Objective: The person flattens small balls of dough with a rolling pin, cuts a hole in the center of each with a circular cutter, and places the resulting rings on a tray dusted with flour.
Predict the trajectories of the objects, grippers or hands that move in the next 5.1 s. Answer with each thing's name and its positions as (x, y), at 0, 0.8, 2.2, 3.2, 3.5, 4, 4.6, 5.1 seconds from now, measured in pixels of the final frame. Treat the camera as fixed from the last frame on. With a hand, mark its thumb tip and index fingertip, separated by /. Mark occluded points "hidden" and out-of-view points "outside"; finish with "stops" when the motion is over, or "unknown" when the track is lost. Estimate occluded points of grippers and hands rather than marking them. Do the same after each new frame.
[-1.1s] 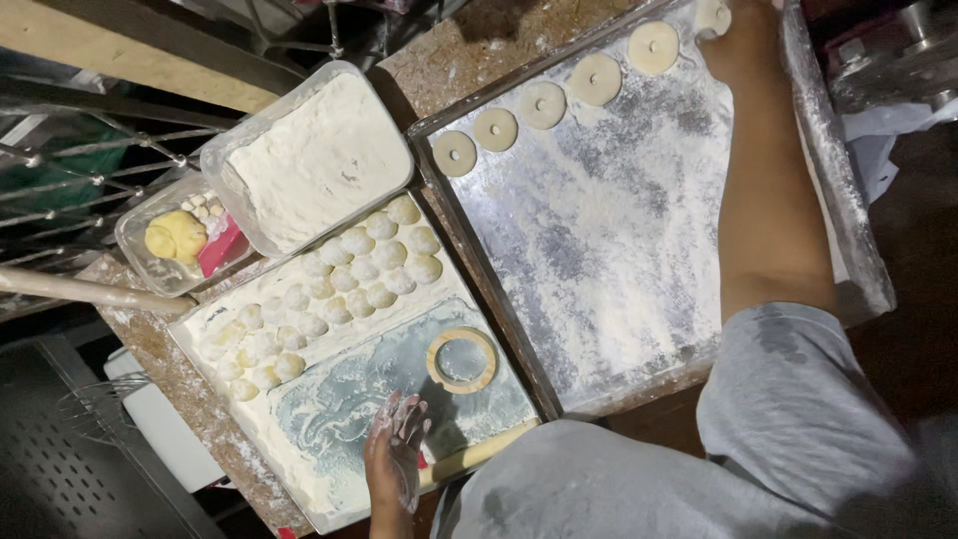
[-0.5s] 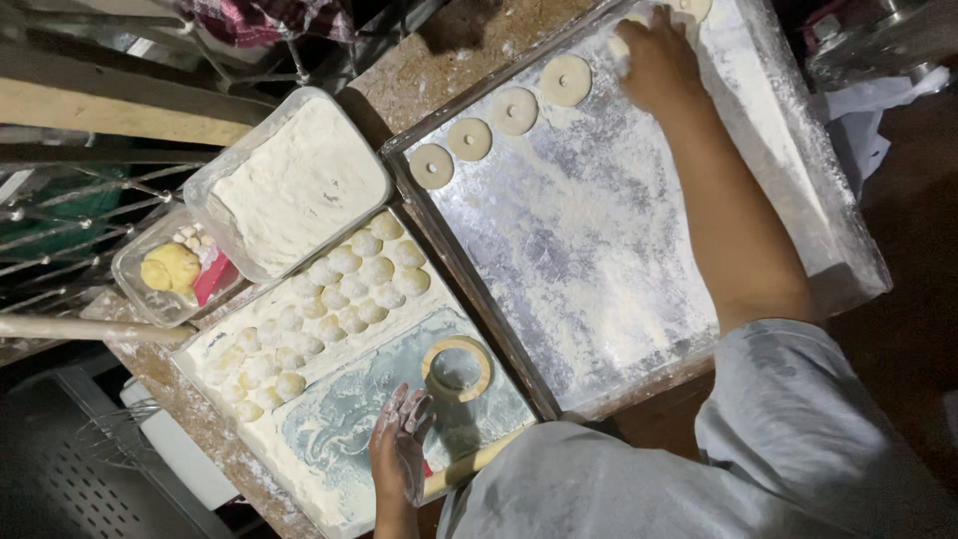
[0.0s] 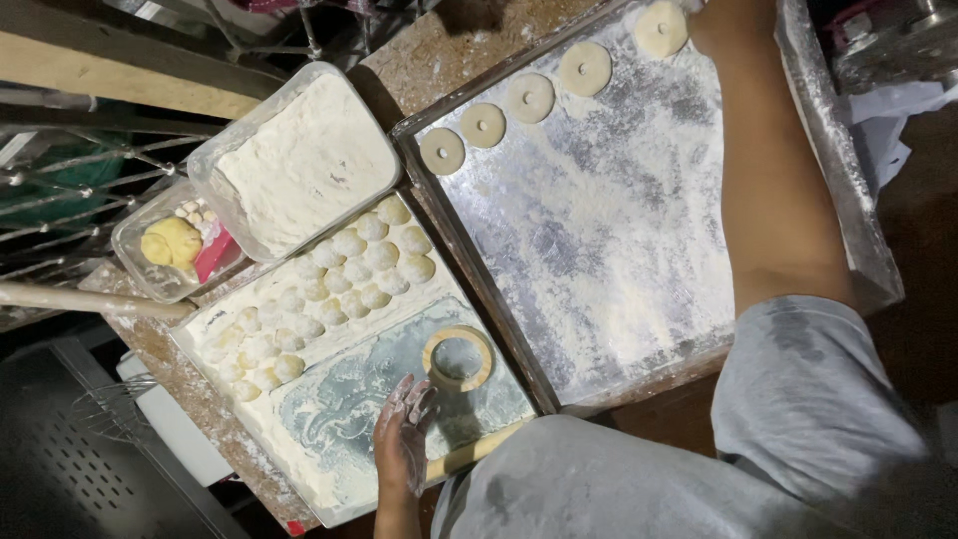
left hand: (401, 404)/(410, 378) (406, 403)/(414, 378) (394, 409)/(404, 383) (406, 397)/(415, 373) (420, 386)/(429, 364) (416, 391)/(424, 369) (406, 403)/(416, 379) (397, 419)/(407, 393)

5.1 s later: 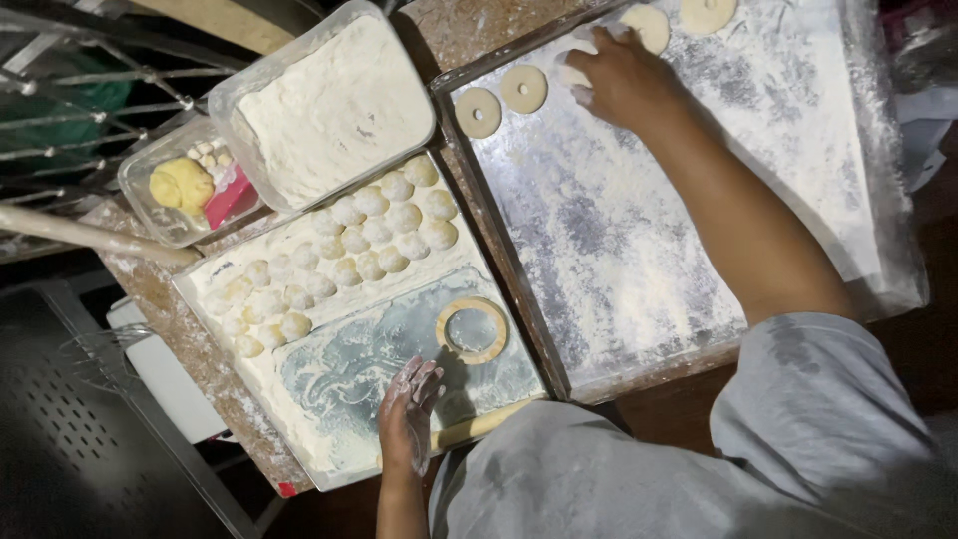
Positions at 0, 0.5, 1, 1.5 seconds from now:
left hand: (407, 384)/(417, 359) (392, 398)/(404, 372) (385, 414)/(396, 387) (388, 422)/(400, 393)
right hand: (578, 93)/(563, 55) (534, 119)/(512, 81) (483, 154)/(461, 112) (541, 110)/(524, 76)

